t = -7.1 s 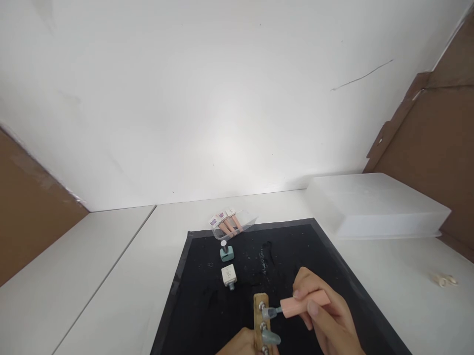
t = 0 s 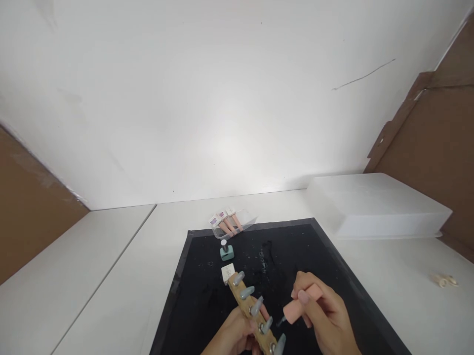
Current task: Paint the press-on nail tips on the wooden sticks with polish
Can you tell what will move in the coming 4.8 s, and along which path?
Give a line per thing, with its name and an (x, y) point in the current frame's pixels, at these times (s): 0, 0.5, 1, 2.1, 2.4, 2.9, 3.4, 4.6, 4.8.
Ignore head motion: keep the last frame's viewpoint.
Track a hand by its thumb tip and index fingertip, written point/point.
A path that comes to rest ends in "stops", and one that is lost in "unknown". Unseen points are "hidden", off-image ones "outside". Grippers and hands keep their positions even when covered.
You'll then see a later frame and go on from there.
wooden holder with press-on nail tips: (253, 317) (251, 313) (247, 304) (245, 300) stops
pink-handled nail polish brush: (301, 304) (299, 302) (300, 302) (298, 303) (297, 303) (296, 303) (293, 307) stops
left hand: (257, 319)/(265, 321) (269, 322)/(264, 316) (270, 321)/(257, 302) (271, 338)/(256, 316) (268, 343)/(258, 317) (266, 343)/(258, 317) (268, 343)/(261, 316) stops
right hand: (298, 285)/(294, 306) (296, 282)/(293, 302) (296, 282)/(294, 303) (295, 284)/(293, 303) (292, 281)/(291, 302) (294, 283)/(290, 303) (297, 297)/(285, 309) (296, 303)/(287, 318) (298, 301)/(287, 314)

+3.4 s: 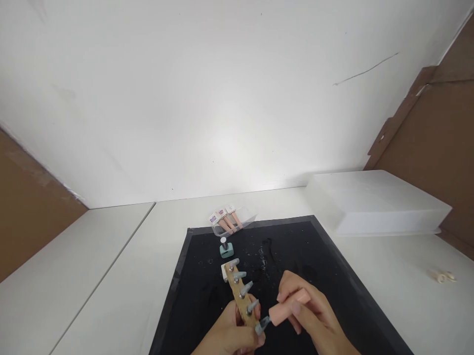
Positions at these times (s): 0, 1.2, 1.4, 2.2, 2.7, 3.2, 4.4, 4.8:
pink-handled nail polish brush: (287, 308) (287, 312) (289, 310) (287, 311) (291, 308) (290, 320) (290, 310) (288, 312)
left hand: (263, 343)/(256, 315) (265, 342)/(255, 316) (264, 341)/(255, 315) (265, 341)/(256, 315) (264, 342)/(254, 314) (276, 347)/(258, 318) stops
right hand: (292, 297)/(280, 309) (290, 304)/(282, 319) (293, 301)/(281, 314) (290, 307)/(283, 318) (288, 300)/(286, 317) (293, 311)/(286, 328) (288, 291)/(288, 316) (281, 294)/(287, 320)

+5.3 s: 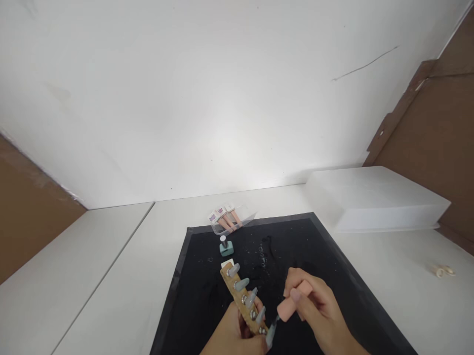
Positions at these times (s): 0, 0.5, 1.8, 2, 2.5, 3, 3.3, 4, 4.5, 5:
pink-handled nail polish brush: (293, 302) (289, 312) (288, 313) (290, 307) (288, 311) (288, 312) (289, 310) (287, 311) (289, 308) (290, 304)
right hand: (289, 283)/(290, 309) (289, 297)/(287, 320) (288, 296)/(285, 317) (290, 293)/(286, 314) (287, 292)/(284, 313) (287, 294)/(285, 315) (291, 295)/(285, 314) (291, 300)/(283, 317) (292, 299)/(284, 316) (290, 289)/(286, 311)

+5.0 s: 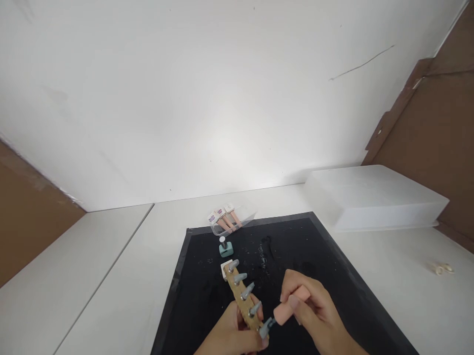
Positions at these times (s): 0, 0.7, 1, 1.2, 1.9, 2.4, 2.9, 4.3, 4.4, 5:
right hand: (289, 291)/(285, 313) (287, 279)/(288, 304) (289, 292)/(281, 311) (286, 290)/(282, 311) (282, 280)/(289, 308) (283, 280)/(290, 316) (283, 279)/(290, 313) (287, 278)/(289, 303) (288, 280)/(287, 304) (286, 296)/(281, 316)

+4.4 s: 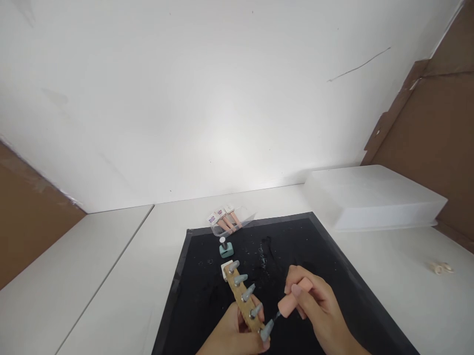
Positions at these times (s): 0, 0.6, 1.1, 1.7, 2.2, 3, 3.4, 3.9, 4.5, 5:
pink-handled nail polish brush: (293, 298) (288, 308) (289, 308) (291, 305) (292, 301) (288, 306) (290, 298) (292, 299) (291, 301) (292, 294)
left hand: (273, 346)/(258, 318) (276, 339)/(259, 315) (274, 335)/(259, 312) (274, 334)/(259, 311) (273, 339)/(260, 313) (273, 344)/(260, 315) (275, 346)/(262, 318) (275, 343)/(259, 316) (274, 338)/(261, 313) (276, 344)/(258, 316)
right hand: (290, 278)/(289, 301) (288, 293)/(283, 314) (283, 300)/(284, 316) (286, 295)/(289, 314) (287, 289)/(290, 311) (280, 289)/(287, 312) (283, 283)/(291, 312) (287, 280)/(290, 304) (286, 286)/(289, 311) (290, 277)/(289, 299)

